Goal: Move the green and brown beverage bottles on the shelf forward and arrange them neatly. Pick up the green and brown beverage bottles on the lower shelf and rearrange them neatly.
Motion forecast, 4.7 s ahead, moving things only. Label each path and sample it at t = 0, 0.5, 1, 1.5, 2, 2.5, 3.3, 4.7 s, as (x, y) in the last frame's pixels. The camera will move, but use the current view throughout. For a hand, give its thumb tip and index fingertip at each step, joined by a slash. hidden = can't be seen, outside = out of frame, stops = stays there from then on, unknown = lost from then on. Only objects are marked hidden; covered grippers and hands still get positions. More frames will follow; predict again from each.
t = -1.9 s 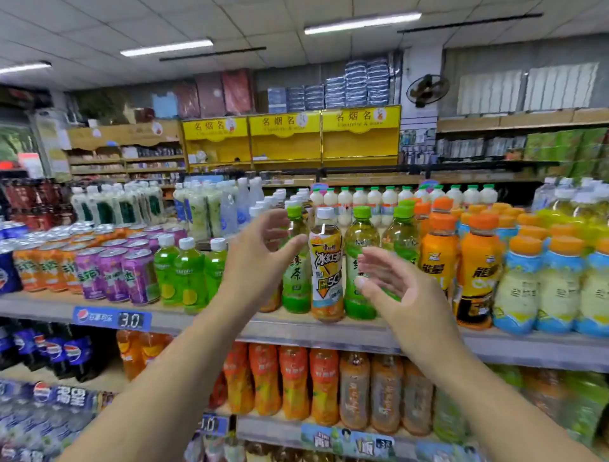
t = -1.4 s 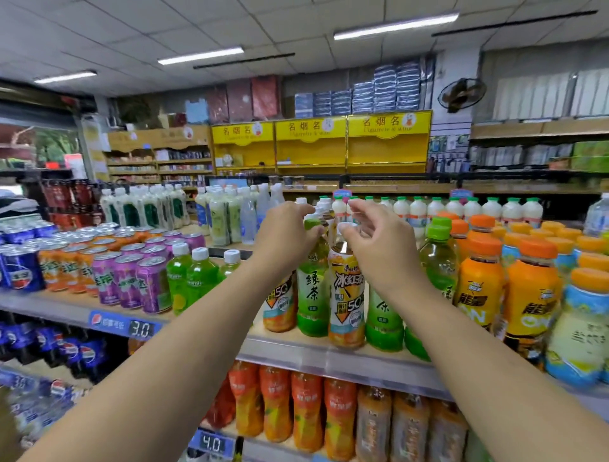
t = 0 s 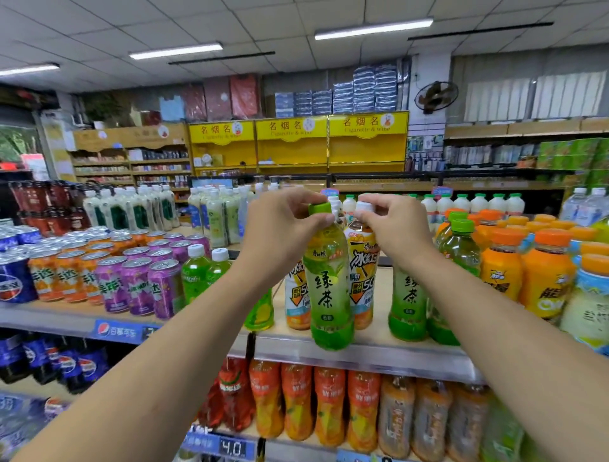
green tea bottle with green cap: (329, 281) (359, 308) (370, 283) (372, 283) (374, 285) (372, 282) (370, 284) (367, 295)
iced tea bottle with yellow and white label: (362, 270) (357, 222) (328, 209) (325, 243) (324, 255) (322, 260) (322, 258) (342, 299)
left hand: (331, 216)/(325, 198) (367, 246)/(363, 224) (380, 228)/(377, 210) (372, 231)/(378, 218) (381, 231)/(373, 220) (379, 241)/(374, 221) (376, 253)/(368, 229) outside
right hand: (357, 209)/(361, 194) (348, 175)/(350, 162) (321, 153)/(323, 144) (317, 201)/(322, 188) (322, 218)/(323, 206) (324, 228)/(326, 215) (323, 233)/(321, 217) outside

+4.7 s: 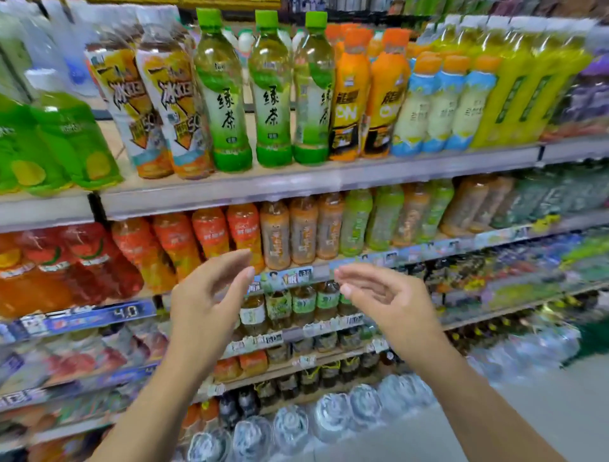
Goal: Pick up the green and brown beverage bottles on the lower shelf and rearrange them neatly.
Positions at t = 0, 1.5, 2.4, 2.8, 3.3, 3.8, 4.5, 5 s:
light green bottle with white cap: (356, 221) (356, 221) (358, 220) (359, 220) (375, 225) (432, 233) (482, 197) (465, 204)
brown tea bottle with white cap: (464, 205) (464, 205) (464, 205) (464, 205) (464, 205) (480, 208) (541, 264) (534, 256)
left hand: (250, 269)/(253, 253) (420, 218)/(404, 212) (379, 198)/(358, 195) (385, 202)/(364, 198) (408, 219)/(392, 203) (473, 228)/(451, 205) (523, 193)/(502, 174) (502, 195)/(474, 179)
right hand: (341, 291)/(334, 274) (466, 212)/(473, 193) (436, 203)/(448, 183) (491, 186)/(501, 177) (469, 199)/(491, 178) (485, 206)/(508, 183) (553, 265)/(595, 232) (546, 257)/(581, 225)

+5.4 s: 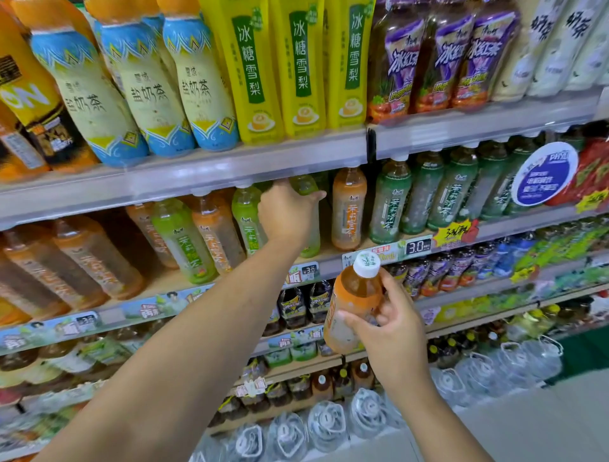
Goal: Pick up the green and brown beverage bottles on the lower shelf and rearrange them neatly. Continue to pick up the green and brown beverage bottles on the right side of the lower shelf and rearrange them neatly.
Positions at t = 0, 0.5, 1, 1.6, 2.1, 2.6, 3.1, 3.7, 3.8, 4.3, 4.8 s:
brown tea bottle with white cap: (353, 305) (348, 307) (341, 303) (134, 279) (134, 245) stops
light green bottle with white cap: (184, 240) (184, 240) (184, 240) (184, 240) (184, 240) (184, 240) (184, 240) (184, 240) (180, 237) (182, 240) (173, 257)
left hand: (324, 187)/(295, 192) (312, 198)/(287, 177) (300, 249)/(284, 219) (131, 319)/(102, 293) (104, 266)/(111, 254) (110, 274)/(113, 259) (120, 282)/(110, 261) (166, 219)/(139, 198) (173, 213)/(144, 204) (181, 224)/(148, 209) (180, 255)/(151, 233)
right hand: (334, 316)/(361, 269) (332, 317)/(357, 272) (324, 313)/(351, 260) (89, 308)/(120, 245) (92, 259)/(124, 214) (97, 255)/(125, 214) (104, 254)/(129, 216) (256, 252)/(274, 228) (279, 238)/(298, 214) (331, 196)/(356, 174) (323, 195)/(357, 174)

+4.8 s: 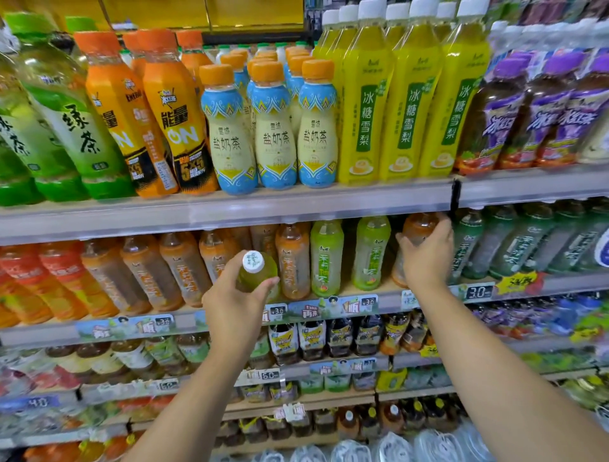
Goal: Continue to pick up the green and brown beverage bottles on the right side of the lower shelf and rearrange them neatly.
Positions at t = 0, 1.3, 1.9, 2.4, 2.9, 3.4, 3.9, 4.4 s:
light green bottle with white cap: (257, 276) (426, 248) (416, 249) stops
brown tea bottle with white cap: (415, 248) (515, 385) (489, 361) (476, 355) (360, 316) (273, 270) (270, 266) (267, 258)
left hand: (277, 277)/(254, 255) (472, 249)/(441, 217) (452, 230)/(417, 208) (454, 234)/(412, 209) (316, 370)/(305, 347) (192, 448)/(183, 417) (187, 430)/(179, 396) (194, 451)/(188, 421)
right hand: (399, 234)/(434, 218) (519, 393)/(574, 362) (489, 368)/(539, 335) (479, 363)/(526, 327) (345, 324)/(378, 282) (233, 273)/(267, 239) (229, 268)/(261, 239) (230, 256)/(258, 233)

